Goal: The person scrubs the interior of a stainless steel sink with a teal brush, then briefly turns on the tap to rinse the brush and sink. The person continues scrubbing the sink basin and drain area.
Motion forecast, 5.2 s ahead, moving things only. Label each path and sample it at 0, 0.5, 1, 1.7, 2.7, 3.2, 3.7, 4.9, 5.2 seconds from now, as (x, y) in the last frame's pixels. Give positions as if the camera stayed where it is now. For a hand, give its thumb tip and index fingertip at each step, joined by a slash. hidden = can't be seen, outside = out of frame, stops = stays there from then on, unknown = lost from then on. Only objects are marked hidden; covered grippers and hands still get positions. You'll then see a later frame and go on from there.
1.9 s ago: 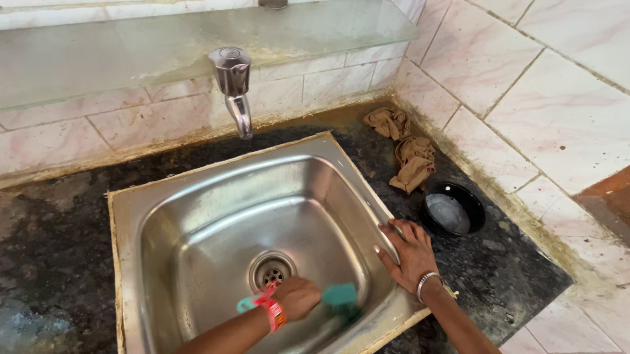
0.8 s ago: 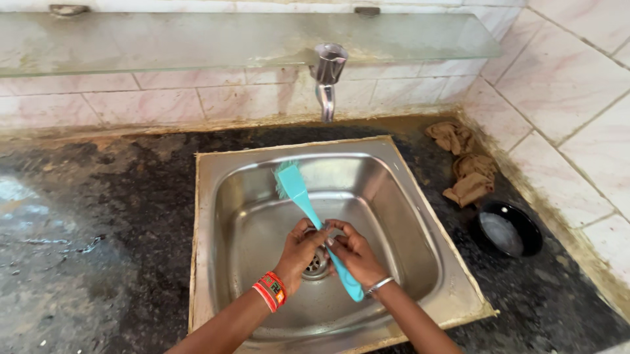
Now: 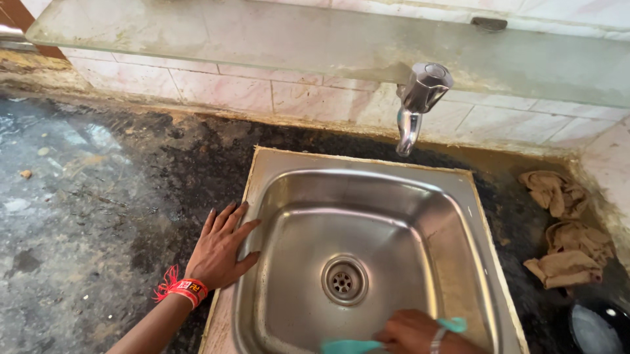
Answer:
teal scrub brush: (389, 342) (406, 340) (325, 325) (348, 286) (335, 291) (386, 255) (318, 244) (373, 335) (376, 259)
right hand: (388, 349)/(390, 346) (403, 345)/(395, 342) (333, 327)/(324, 321) (353, 287)/(357, 294) (341, 298)/(341, 298) (391, 269)/(388, 253) (328, 255)/(324, 245) (392, 338)/(376, 333) (381, 268)/(373, 252)

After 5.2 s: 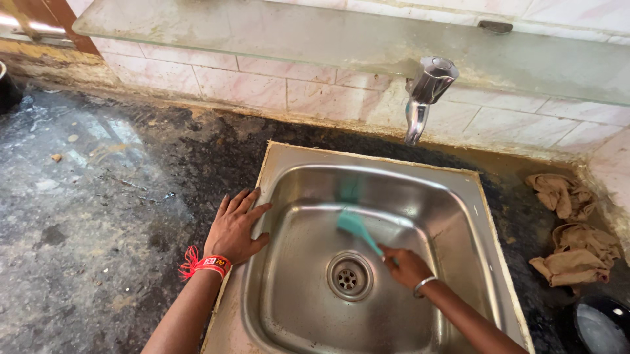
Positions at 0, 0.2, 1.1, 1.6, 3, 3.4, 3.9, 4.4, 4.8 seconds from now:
teal scrub brush: (379, 252) (356, 307) (323, 283) (329, 241) (363, 250) (371, 259) (359, 255) (394, 250) (303, 236)
right hand: (384, 260)/(377, 245) (369, 310)/(362, 310) (338, 286)/(325, 273) (331, 252)/(329, 239) (365, 261)/(364, 244) (370, 265)/(369, 254) (365, 261)/(360, 250) (393, 249)/(393, 244) (302, 241)/(302, 236)

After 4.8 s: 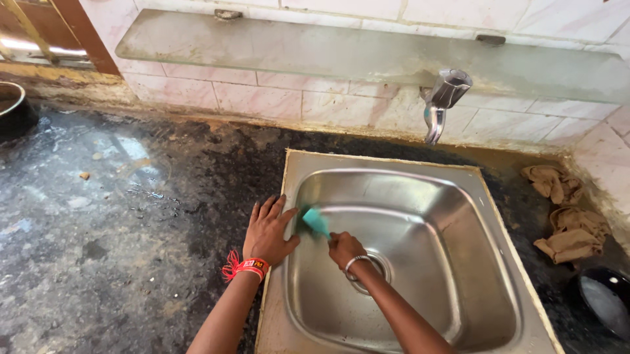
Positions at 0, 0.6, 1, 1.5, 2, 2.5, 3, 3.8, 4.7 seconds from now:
teal scrub brush: (330, 238) (364, 280) (420, 272) (424, 269) (335, 261) (385, 260) (433, 262) (328, 244) (340, 244)
right hand: (331, 243)/(328, 238) (371, 284)/(370, 290) (410, 271)/(410, 264) (416, 270)/(418, 266) (343, 265)/(338, 257) (387, 258)/(384, 252) (434, 264)/(434, 255) (329, 247)/(327, 241) (347, 246)/(344, 244)

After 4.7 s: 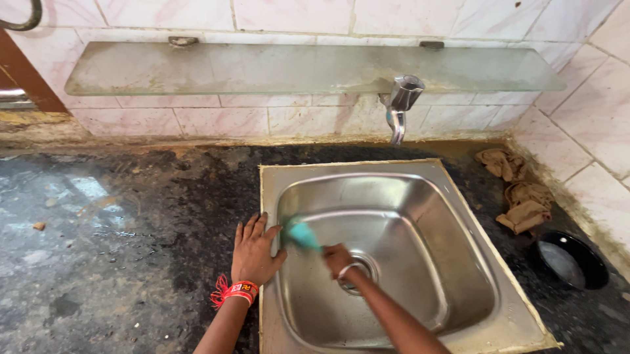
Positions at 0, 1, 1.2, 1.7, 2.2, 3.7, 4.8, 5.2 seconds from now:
teal scrub brush: (324, 251) (345, 269) (425, 268) (340, 272) (384, 263) (332, 285) (376, 353) outside
left hand: (284, 252)/(279, 226) (284, 251)/(280, 226) (284, 251)/(280, 226) (285, 251)/(281, 227) (285, 251)/(281, 227) (285, 250)/(280, 225) (288, 256)/(277, 237) (290, 257)/(279, 242)
right hand: (331, 252)/(327, 251) (350, 272)/(351, 275) (421, 266)/(417, 261) (344, 276)/(342, 276) (385, 260)/(385, 259) (332, 283)/(327, 282) outside outside

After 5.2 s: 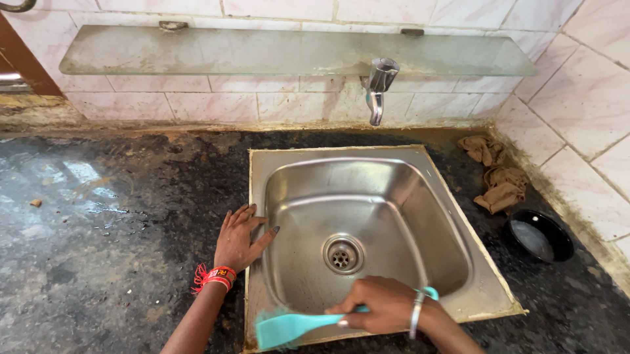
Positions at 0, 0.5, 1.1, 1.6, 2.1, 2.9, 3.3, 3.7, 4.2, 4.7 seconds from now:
teal scrub brush: (343, 318) (495, 311) (467, 311) (379, 304) (534, 310) (533, 270) (514, 270) (507, 327) (456, 311) (332, 353)
left hand: (274, 233)/(264, 220) (271, 242)/(267, 221) (268, 240)/(265, 220) (269, 242)/(266, 220) (380, 308)/(376, 276) (414, 316)/(384, 283) (412, 314)/(379, 287) (401, 289)/(381, 273) (253, 267)/(247, 260) (226, 284)/(226, 267)
right hand: (348, 324)/(337, 319) (503, 312)/(486, 309) (475, 314)/(460, 311) (392, 308)/(386, 305) (544, 316)/(524, 307) (539, 276)/(525, 266) (521, 280)/(507, 270) (520, 340)/(508, 332) (460, 320)/(438, 308) outside/(318, 347)

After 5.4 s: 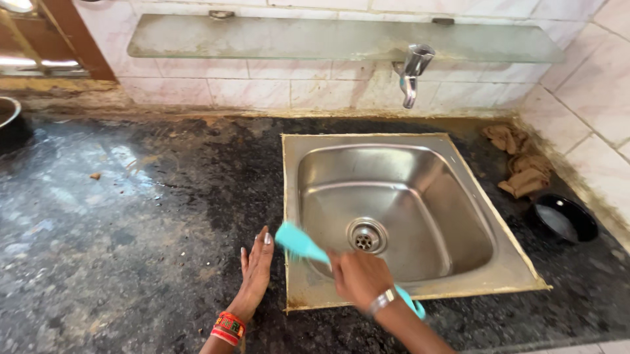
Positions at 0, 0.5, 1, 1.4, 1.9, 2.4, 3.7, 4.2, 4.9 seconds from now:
teal scrub brush: (337, 265) (472, 315) (340, 306) (330, 309) (350, 331) (319, 212) (344, 339) (317, 198) (322, 217)
left hand: (267, 241)/(266, 228) (269, 241)/(272, 227) (260, 236)/(268, 226) (258, 236)/(268, 226) (260, 239)/(264, 228) (261, 239)/(263, 228) (274, 230)/(281, 223) (249, 219)/(256, 208) (253, 223)/(262, 214)
right hand: (335, 264)/(334, 268) (474, 328)/(469, 317) (340, 312)/(334, 298) (330, 313)/(323, 295) (354, 341)/(350, 315) (322, 214)/(322, 217) (351, 350)/(340, 320) (318, 200)/(312, 195) (320, 219)/(318, 222)

